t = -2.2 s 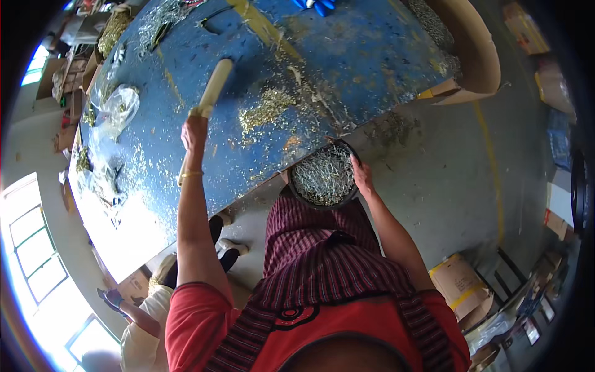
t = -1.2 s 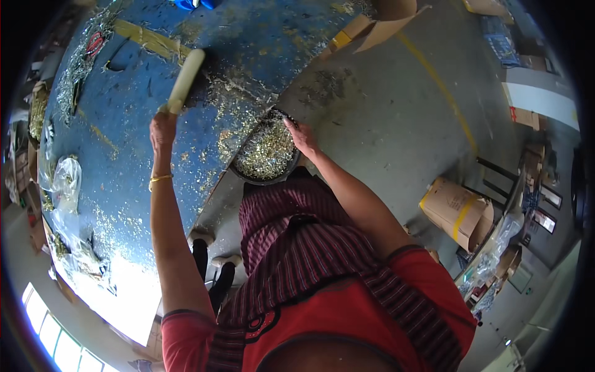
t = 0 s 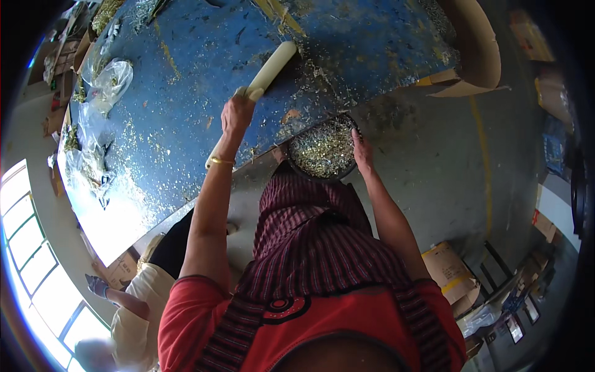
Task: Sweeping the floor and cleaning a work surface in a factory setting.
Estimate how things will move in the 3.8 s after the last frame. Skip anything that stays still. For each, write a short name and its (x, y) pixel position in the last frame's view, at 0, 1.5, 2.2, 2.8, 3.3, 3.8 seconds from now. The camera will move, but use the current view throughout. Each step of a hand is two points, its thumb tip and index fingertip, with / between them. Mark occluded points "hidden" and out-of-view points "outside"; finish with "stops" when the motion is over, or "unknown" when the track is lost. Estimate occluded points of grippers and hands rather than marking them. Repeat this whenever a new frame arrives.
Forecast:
hand brush with cream handle and dark bristles: (262, 82) (258, 156) (132, 170) (119, 155) (113, 124) (129, 159)
round black tray of metal bits: (324, 147) (331, 151) (367, 162) (270, 132) (262, 136) (255, 145)
left hand: (261, 92)/(253, 95) (255, 175)/(254, 165) (138, 177)/(137, 180) (120, 161)/(120, 163) (113, 126)/(113, 125) (129, 169)/(126, 163)
right hand: (354, 129)/(354, 131) (351, 131)/(354, 128) (390, 160)/(399, 158) (276, 127)/(301, 126) (269, 122)/(287, 127) (263, 135)/(283, 136)

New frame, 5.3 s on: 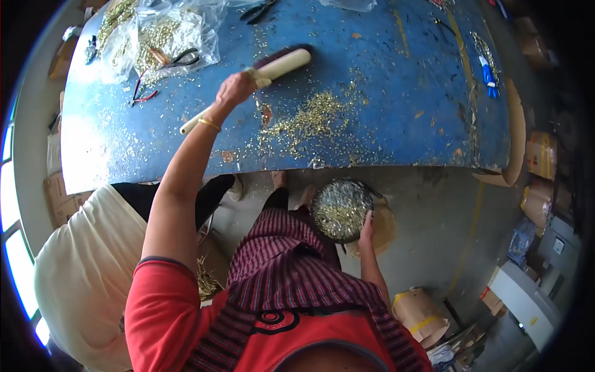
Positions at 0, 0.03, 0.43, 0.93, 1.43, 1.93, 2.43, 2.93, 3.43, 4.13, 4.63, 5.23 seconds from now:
hand brush with cream handle and dark bristles: (267, 73) (277, 78) (317, 169) (271, 155) (274, 111) (298, 70) (349, 138) (301, 140) (348, 150) (364, 151) (314, 138) (257, 126)
round black tray of metal bits: (341, 210) (338, 208) (330, 176) (329, 180) (334, 180) (342, 179) (346, 178) (347, 184) (351, 184) (350, 187) (343, 193) (307, 189)
left hand: (269, 79)/(258, 72) (277, 87)/(267, 78) (314, 182)/(307, 163) (272, 177)/(259, 178) (272, 118)/(269, 132) (292, 79)/(282, 90) (343, 146)/(320, 142) (301, 151)/(282, 165) (343, 160)/(320, 160) (365, 168)/(339, 160) (312, 162)/(294, 150) (253, 141)/(241, 128)
right hand: (373, 212)/(368, 214) (368, 207)/(364, 209) (361, 169)/(360, 168) (364, 172)/(362, 171) (366, 174)/(363, 175) (376, 175)/(373, 175) (381, 177)/(378, 177) (379, 182)/(375, 181) (384, 187)/(378, 187) (382, 187)/(382, 187) (375, 191)/(369, 191) (335, 173)/(333, 177)

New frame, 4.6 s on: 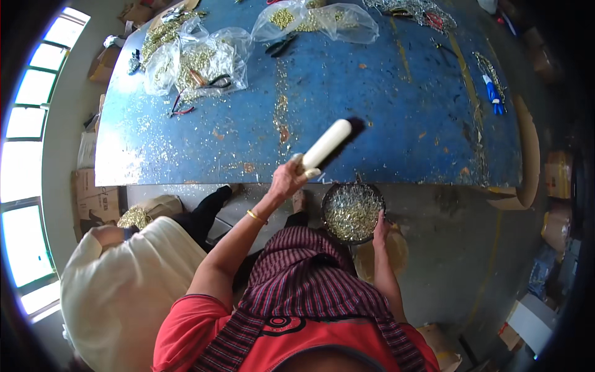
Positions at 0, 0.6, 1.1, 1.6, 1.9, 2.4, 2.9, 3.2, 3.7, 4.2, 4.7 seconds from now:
hand brush with cream handle and dark bristles: (321, 152) (273, 143) (239, 119) (233, 190) (189, 166) (193, 90) (173, 63) (192, 95) (192, 53) (165, 73) (154, 113)
round black tray of metal bits: (353, 212) (318, 207) (305, 203) (299, 204) (300, 209) (305, 225) (293, 232) (294, 233) (285, 235) (281, 234) (293, 182)
left hand: (318, 172)/(304, 163) (270, 157)/(261, 145) (251, 134)/(236, 135) (243, 202)/(240, 203) (194, 172)/(197, 180) (205, 84)/(206, 95) (185, 56)/(188, 69) (198, 105)/(193, 103) (198, 59)/(198, 57) (172, 85)/(168, 85) (169, 105)/(168, 101)
right hand: (383, 210)/(378, 212) (345, 192)/(345, 198) (331, 186)/(331, 189) (323, 184)/(323, 185) (326, 197)/(330, 198) (329, 233)/(331, 233) (319, 237)/(322, 239) (321, 240)/(320, 240) (308, 245)/(308, 245) (302, 249)/(302, 248) (314, 200)/(320, 203)

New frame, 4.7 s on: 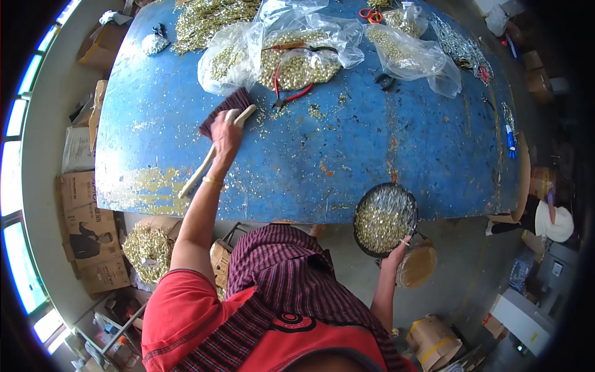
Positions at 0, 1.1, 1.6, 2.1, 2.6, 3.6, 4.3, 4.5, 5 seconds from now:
round black tray of metal bits: (385, 219) (373, 169) stops
red-handled pliers: (286, 93) (300, 132) (309, 156) (318, 167) (328, 168) (327, 192) (339, 180) (338, 176) (331, 174)
left hand: (241, 118)/(238, 111) (285, 137)/(292, 130) (304, 156)/(312, 147) (308, 165)/(316, 167) (312, 179)/(320, 178) (321, 189)/(325, 200) (302, 188)/(320, 195) (300, 193)/(313, 193) (303, 182)/(310, 185)
right hand: (409, 237)/(402, 235) (354, 147)/(349, 143) (346, 153)/(338, 155) (335, 178)/(339, 170) (343, 182)/(338, 174) (336, 192)/(332, 195) (357, 180)/(341, 176) (355, 176)/(341, 171) (352, 173)/(335, 168)

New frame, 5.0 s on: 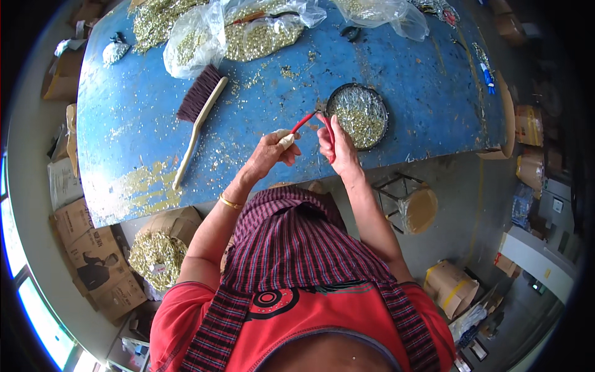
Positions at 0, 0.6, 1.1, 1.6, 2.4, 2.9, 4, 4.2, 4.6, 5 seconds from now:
hand brush with cream handle and dark bristles: (200, 113) (200, 113) (195, 116) (195, 127) (258, 106) (277, 81) (260, 101) (171, 143) (144, 202) (92, 230)
round black tray of metal bits: (357, 116) (357, 116) (357, 116) (357, 116) (365, 127) (382, 144) (375, 128) (368, 124) (311, 108) (240, 111)
red-handled pliers: (317, 122) (357, 106) (375, 60) (382, 66) stops
left hand: (290, 135)/(298, 138) (286, 135)/(288, 133) (191, 144)/(185, 140) (208, 152)/(200, 157) (248, 124)/(243, 109) (267, 95)/(263, 79) (259, 115)/(249, 99) (184, 157)/(169, 156) (158, 209)/(148, 211) (100, 231)/(101, 235)
right hand: (337, 117)/(319, 117) (352, 103)/(346, 107) (370, 69)/(380, 58) (381, 131)/(387, 133) (392, 137)/(384, 140) (404, 161)/(394, 164) (402, 145)/(390, 143) (401, 137)/(386, 137) (356, 104)/(345, 107) (298, 97)/(295, 102)

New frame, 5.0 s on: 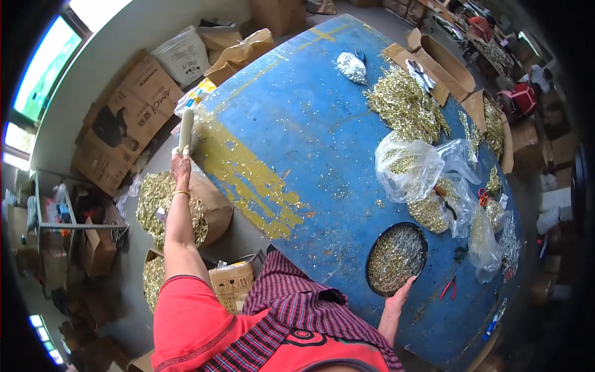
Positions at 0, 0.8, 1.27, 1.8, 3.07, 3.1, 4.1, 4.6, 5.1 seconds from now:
hand brush with cream handle and dark bristles: (185, 138) (326, 94) (319, 199) (315, 234) (418, 249) (417, 252) (361, 260) (339, 280) (307, 251)
round black tray of metal bits: (396, 259) (379, 274) (388, 274) (385, 314) (360, 339) (357, 340) (330, 304) (335, 300) (336, 305)
left hand: (188, 147)/(182, 149) (329, 98)/(320, 96) (310, 204)/(307, 194) (310, 247)/(303, 239) (414, 252)/(419, 242) (414, 254)/(420, 243) (355, 266)/(355, 252) (328, 286)/(329, 276) (292, 255)/(289, 263)
right hand: (416, 277)/(406, 270) (389, 300)/(382, 291) (395, 301)/(388, 288) (396, 333)/(388, 323) (360, 358)/(357, 348) (358, 359)/(355, 349) (349, 317)/(342, 314) (358, 310)/(348, 310) (359, 314)/(352, 311)

